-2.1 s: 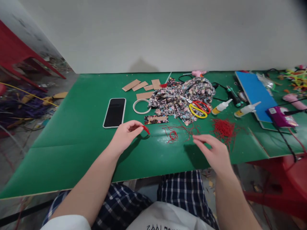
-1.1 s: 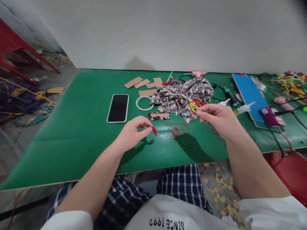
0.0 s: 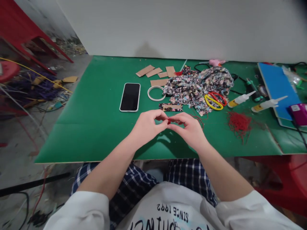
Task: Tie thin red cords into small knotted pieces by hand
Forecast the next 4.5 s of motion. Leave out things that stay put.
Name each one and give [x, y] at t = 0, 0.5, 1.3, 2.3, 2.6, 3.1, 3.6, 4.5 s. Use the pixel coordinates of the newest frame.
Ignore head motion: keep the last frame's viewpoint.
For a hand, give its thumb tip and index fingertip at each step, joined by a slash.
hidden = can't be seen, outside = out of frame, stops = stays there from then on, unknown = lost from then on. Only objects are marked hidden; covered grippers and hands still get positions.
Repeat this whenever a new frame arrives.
small bundle of red cords: [169, 121] [171, 127] [171, 127] [172, 129] [172, 132] [174, 136] [173, 133] [173, 138]
single thin red cord: hidden hidden hidden [175, 125] [175, 126] [175, 129] [176, 131] hidden
left hand: [168, 122]/[169, 123] [168, 125]/[168, 126] [168, 128]/[169, 129] [174, 127]/[170, 128] [175, 129]/[171, 129] [176, 137]/[174, 137] [176, 132]/[171, 132] [175, 137]/[172, 136]
right hand: [167, 126]/[167, 121] [171, 124]/[171, 126] [173, 125]/[171, 128] [178, 123]/[175, 123] [174, 129]/[170, 126] [177, 131]/[175, 132] [180, 132]/[176, 131] [177, 135]/[173, 134]

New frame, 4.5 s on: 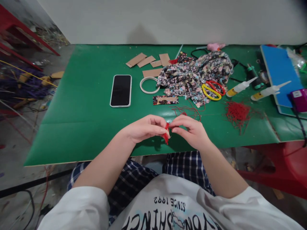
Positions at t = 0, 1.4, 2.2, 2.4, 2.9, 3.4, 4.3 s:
small bundle of red cords: [166, 133] [167, 120] [166, 118] [165, 118] [166, 119] [169, 124] [162, 116]
single thin red cord: hidden [171, 124] hidden hidden hidden [169, 115] [169, 114]
left hand: [168, 132]/[165, 131] [167, 121]/[166, 121] [168, 116]/[164, 115] [168, 116]/[164, 116] [170, 116]/[165, 117] [173, 123]/[169, 124] [167, 114]/[163, 117]
right hand: [171, 129]/[167, 128] [175, 123]/[173, 125] [173, 116]/[173, 119] [173, 115]/[172, 118] [172, 115]/[172, 116] [170, 114]/[169, 109] [171, 112]/[172, 109]

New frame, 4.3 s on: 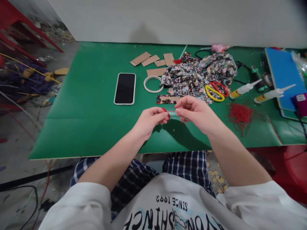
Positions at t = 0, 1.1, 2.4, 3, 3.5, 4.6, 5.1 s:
small bundle of red cords: [166, 114] [160, 106] [156, 103] [159, 105] stops
single thin red cord: [173, 113] [164, 113] [160, 116] [161, 114] [161, 114] [159, 115] [163, 113]
left hand: [171, 113]/[166, 116] [163, 106]/[162, 107] [156, 102]/[155, 103] [158, 104]/[157, 106] [160, 103]/[158, 105] [159, 105]/[158, 106] [161, 106]/[160, 107]
right hand: [175, 111]/[176, 108] [165, 114]/[166, 111] [161, 120]/[161, 119] [161, 114]/[160, 115] [162, 114]/[163, 117] [158, 117]/[159, 117] [159, 117]/[159, 119]

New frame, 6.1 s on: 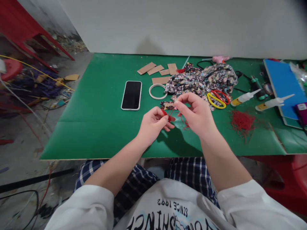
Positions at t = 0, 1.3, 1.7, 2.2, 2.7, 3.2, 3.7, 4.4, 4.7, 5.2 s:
small bundle of red cords: [168, 116] [164, 112] [164, 111] [168, 114] [166, 111] [166, 111] [162, 110] [175, 110] [163, 115] [167, 106]
left hand: [172, 116]/[164, 118] [166, 108]/[165, 112] [167, 109]/[165, 113] [172, 113]/[170, 117] [171, 112]/[168, 116] [171, 114]/[168, 115] [170, 113]/[167, 113] [159, 104]/[161, 102] [169, 111]/[170, 116] [157, 106]/[160, 101]
right hand: [176, 102]/[175, 105] [174, 107]/[174, 110] [184, 103]/[185, 107] [182, 98]/[183, 103] [176, 101]/[179, 106] [171, 114]/[167, 114] [171, 114]/[167, 118] [179, 106]/[179, 111] [168, 105]/[171, 113] [168, 102]/[174, 103]

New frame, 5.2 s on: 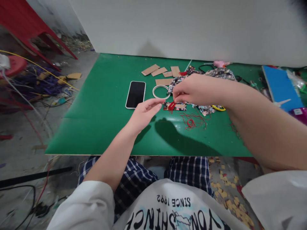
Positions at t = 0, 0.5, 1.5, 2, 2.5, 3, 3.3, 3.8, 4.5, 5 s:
small bundle of red cords: [172, 106] [163, 104] [164, 106] [164, 107] [169, 113] [169, 112] [169, 113] [170, 114] [170, 115] [173, 117]
left hand: [162, 105]/[165, 101] [165, 110]/[164, 103] [166, 111]/[164, 109] [171, 112]/[167, 105] [168, 116]/[170, 116] [169, 116]/[170, 114] [169, 117]/[171, 114] [169, 117]/[171, 116] [167, 118]/[168, 116] [174, 116]/[177, 116]
right hand: [173, 102]/[179, 103] [164, 102]/[168, 106] [168, 106]/[168, 110] [168, 108]/[168, 112] [170, 115]/[170, 118] [171, 116]/[169, 117] [171, 115]/[170, 118] [172, 117]/[171, 120] [172, 117]/[173, 121] [177, 115]/[178, 120]

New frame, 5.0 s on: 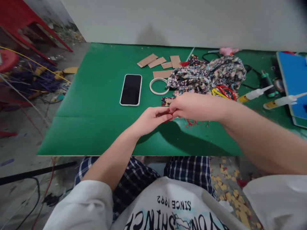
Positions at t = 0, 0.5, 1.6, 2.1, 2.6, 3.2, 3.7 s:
small bundle of red cords: [171, 115] [171, 111] [165, 105] [165, 104] [164, 102] [168, 101] [160, 112]
left hand: [172, 114]/[176, 113] [167, 109]/[171, 105] [163, 105]/[166, 109] [163, 103]/[165, 106] [162, 101]/[165, 105] [163, 104]/[165, 103] [166, 104]/[168, 106]
right hand: [176, 113]/[177, 118] [176, 107]/[183, 109] [172, 102]/[169, 107] [170, 102]/[166, 104] [167, 100]/[165, 103] [176, 94]/[175, 98] [165, 104]/[164, 107]

